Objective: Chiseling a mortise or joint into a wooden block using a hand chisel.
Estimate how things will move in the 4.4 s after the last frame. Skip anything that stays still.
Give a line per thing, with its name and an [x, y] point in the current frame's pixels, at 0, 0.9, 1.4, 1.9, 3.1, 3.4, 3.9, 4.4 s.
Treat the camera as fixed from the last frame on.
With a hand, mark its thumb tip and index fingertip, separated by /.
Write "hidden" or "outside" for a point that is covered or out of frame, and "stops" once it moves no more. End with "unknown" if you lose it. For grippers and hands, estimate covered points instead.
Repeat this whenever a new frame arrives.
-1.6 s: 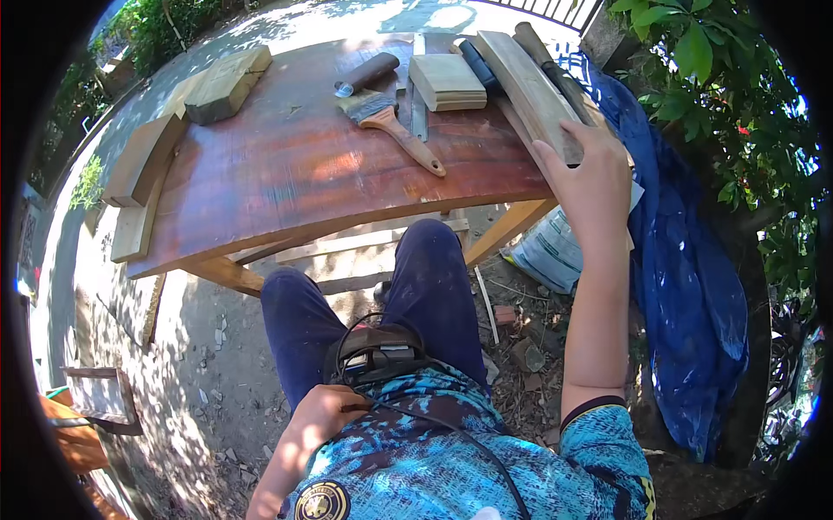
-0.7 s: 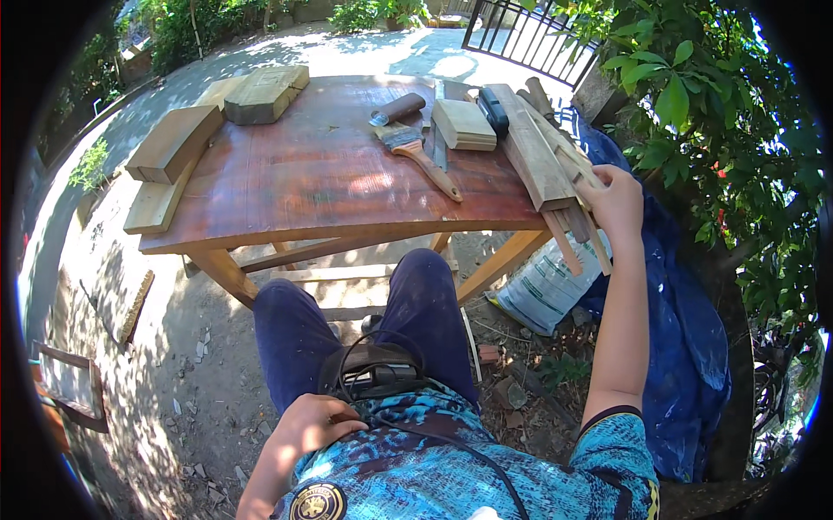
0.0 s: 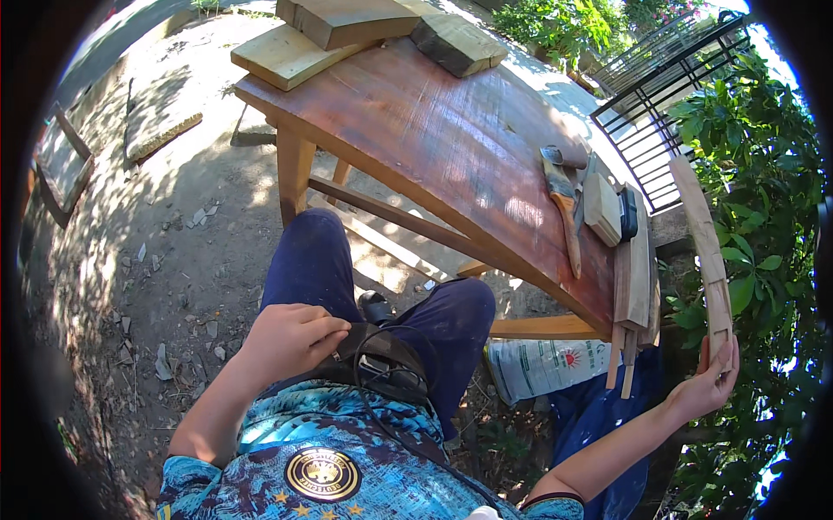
pale wooden beam with carved mortises: [708, 260] [474, 185] [483, 189] [460, 159] [457, 166] [460, 163] [455, 176] [444, 149]
paintbrush with orange wooden handle: [566, 208] [566, 208] [566, 208] [563, 211] [564, 227] [564, 220] [554, 217] [556, 209]
left hand: [338, 337]/[342, 330] [464, 185]/[492, 150] [425, 181]/[458, 133] [433, 165]/[443, 119] [450, 170]/[443, 124] [451, 172]/[443, 129] [429, 164]/[424, 124] [419, 140]/[415, 105]
right hand: [732, 346]/[731, 338] [585, 245]/[581, 245] [576, 241]/[563, 243] [567, 254]/[569, 244] [558, 272]/[571, 249] [555, 267]/[571, 233] [546, 262]/[561, 233] [550, 244]/[550, 234]

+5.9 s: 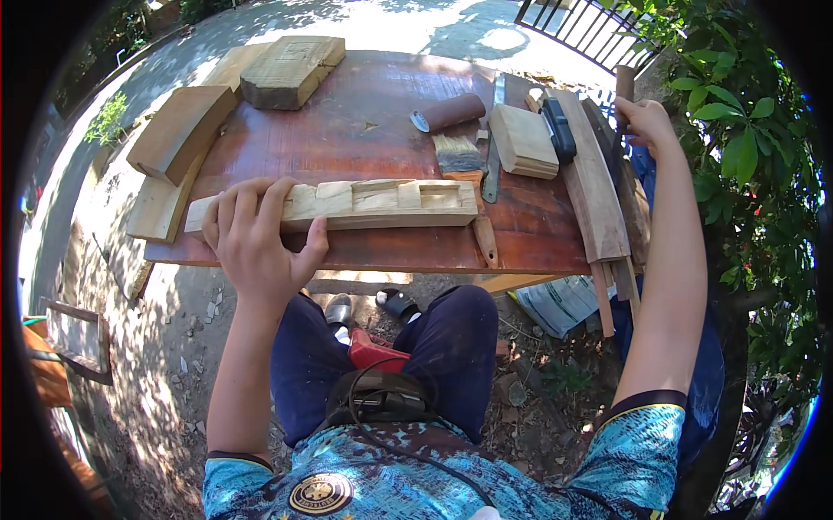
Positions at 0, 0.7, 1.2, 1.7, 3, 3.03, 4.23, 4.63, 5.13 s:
pale wooden beam with carved mortises: [333, 205] [319, 220] [324, 227] [330, 226] [324, 217] [324, 217] [328, 211] [323, 222] [325, 228]
chisel with wooden handle: [621, 126] [551, 206] [524, 285] [503, 320] [524, 292] [522, 293] [473, 308] [549, 234] [507, 279]
left hand: [316, 219]/[288, 187] [409, 241]/[393, 197] [408, 251]/[387, 209] [403, 255]/[390, 205] [407, 243]/[388, 199] [406, 243]/[387, 199] [402, 235]/[385, 192] [405, 241]/[385, 201] [401, 252]/[386, 204]
right hand: [611, 100]/[617, 113] [590, 206]/[573, 183] [509, 353]/[534, 323] [475, 383]/[492, 359] [507, 343]/[527, 312] [499, 345]/[518, 312] [434, 361]/[455, 342] [572, 265]/[572, 243] [492, 330]/[516, 315]

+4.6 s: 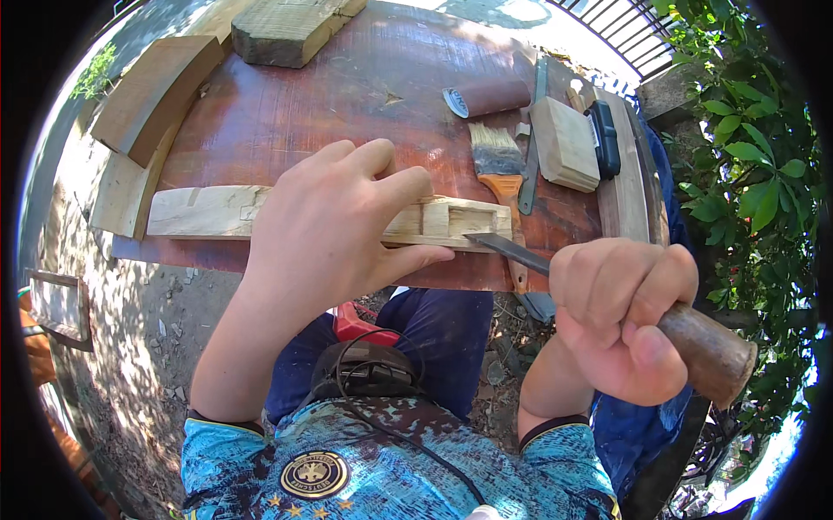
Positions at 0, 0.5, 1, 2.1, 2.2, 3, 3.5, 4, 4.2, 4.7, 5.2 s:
pale wooden beam with carved mortises: [328, 217] [331, 224] [346, 222] [342, 218] [341, 216] [332, 214] [335, 216] [333, 220] [342, 236] [349, 224] [326, 206]
chisel with wooden handle: [609, 295] [549, 329] [533, 343] [541, 332] [541, 325] [521, 363] [516, 324] [552, 343] [593, 348] [621, 296] [564, 347]
left hand: [428, 248]/[409, 199] [422, 262]/[411, 203] [420, 264]/[410, 200] [422, 250]/[411, 195] [419, 245]/[407, 191] [423, 240]/[408, 193] [418, 245]/[409, 195] [412, 259]/[409, 207] [410, 273]/[415, 216] [438, 265]/[413, 239] [464, 220]/[440, 204]
right hand: [642, 369]/[642, 331] [556, 435]/[573, 404] [518, 431]/[534, 404] [532, 424]/[536, 388] [533, 412]/[538, 383] [466, 400]/[499, 383] [497, 401]/[505, 377] [534, 414]/[549, 395] [606, 439]/[597, 397] [632, 298]/[624, 260] [557, 393]/[587, 358]

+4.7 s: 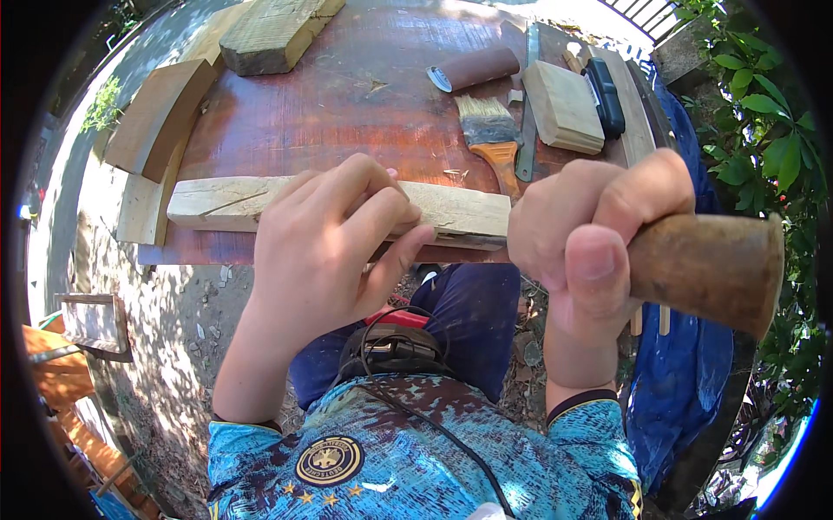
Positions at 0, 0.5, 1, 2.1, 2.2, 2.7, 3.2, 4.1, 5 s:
pale wooden beam with carved mortises: [338, 208] [321, 194] [330, 191] [334, 184] [334, 184] [334, 183] [340, 171] [338, 161] [342, 165]
chisel with wooden handle: [599, 253] [546, 318] [544, 309] [546, 307] [548, 299] [556, 251] [569, 279] [562, 254] [564, 317]
left hand: [431, 240]/[401, 217] [453, 193]/[429, 179] [460, 190]/[439, 172] [460, 186]/[437, 165] [461, 184]/[438, 162] [456, 174]/[430, 151] [461, 168]/[435, 146] [462, 162]/[443, 141] [464, 160]/[441, 145]
right hand: [598, 252]/[608, 214] [536, 369]/[577, 331] [571, 333]/[581, 320] [508, 295]/[554, 281] [512, 287]/[560, 273] [506, 236]/[547, 243] [518, 255]/[551, 258] [532, 231]/[566, 234] [535, 292]/[572, 291]

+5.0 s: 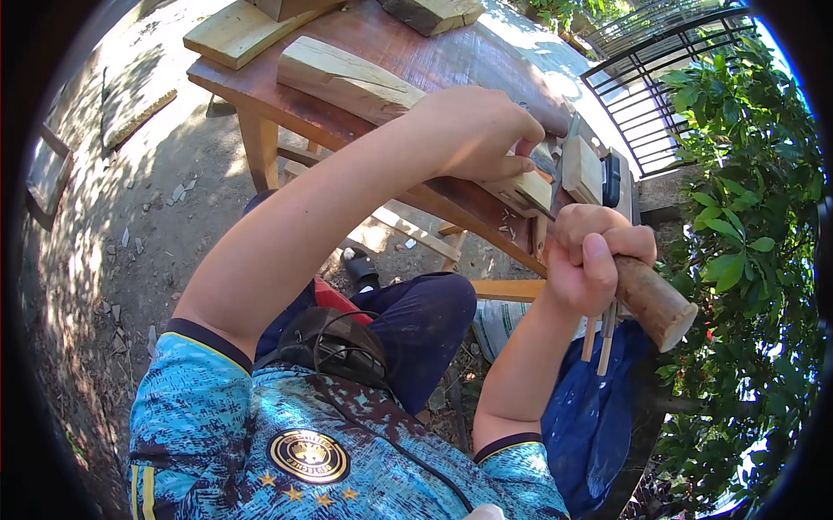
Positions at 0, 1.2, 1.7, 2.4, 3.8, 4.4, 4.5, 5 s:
chisel with wooden handle: [599, 263] [608, 220] [608, 207] [600, 221] [605, 216] [610, 217] [609, 211] [593, 238]
left hand: [524, 165]/[507, 150] [525, 158]/[507, 149] [529, 158]/[505, 149] [531, 156]/[508, 146] [517, 154]/[499, 135] stops
right hand: [588, 238]/[605, 248] [595, 195]/[609, 207] [626, 179]/[627, 196] [622, 213]/[624, 216] [597, 203]/[605, 209] [617, 209]/[621, 219] [630, 199]/[629, 211] [568, 208]/[582, 224]

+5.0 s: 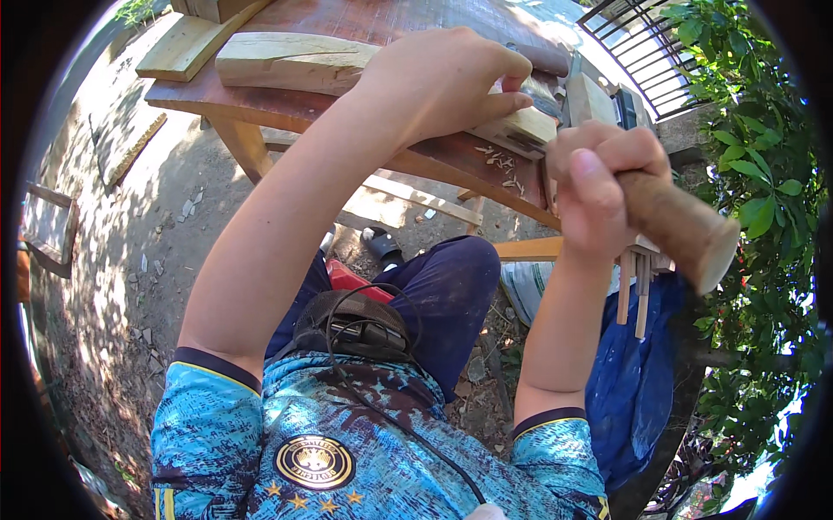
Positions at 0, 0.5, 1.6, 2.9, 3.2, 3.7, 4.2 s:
pale wooden beam with carved mortises: [397, 81] [400, 83] [399, 116] [407, 119] [406, 118] [391, 119] [399, 106]
chisel with wooden handle: [612, 186] [639, 175] [638, 199] [635, 174] [661, 171] [641, 172] [618, 171]
left hand: [523, 101]/[493, 84] [525, 106]/[501, 93] [530, 111]/[510, 106] [534, 139]/[532, 131] [523, 132]/[526, 121] [525, 107]/[496, 99] [524, 107]/[487, 91]
right hand: [575, 152]/[596, 171] [655, 133]/[658, 159] [659, 140]/[678, 163] [650, 100]/[663, 135] [698, 126]/[680, 146] [684, 132]/[669, 149] [664, 143]/[645, 156]

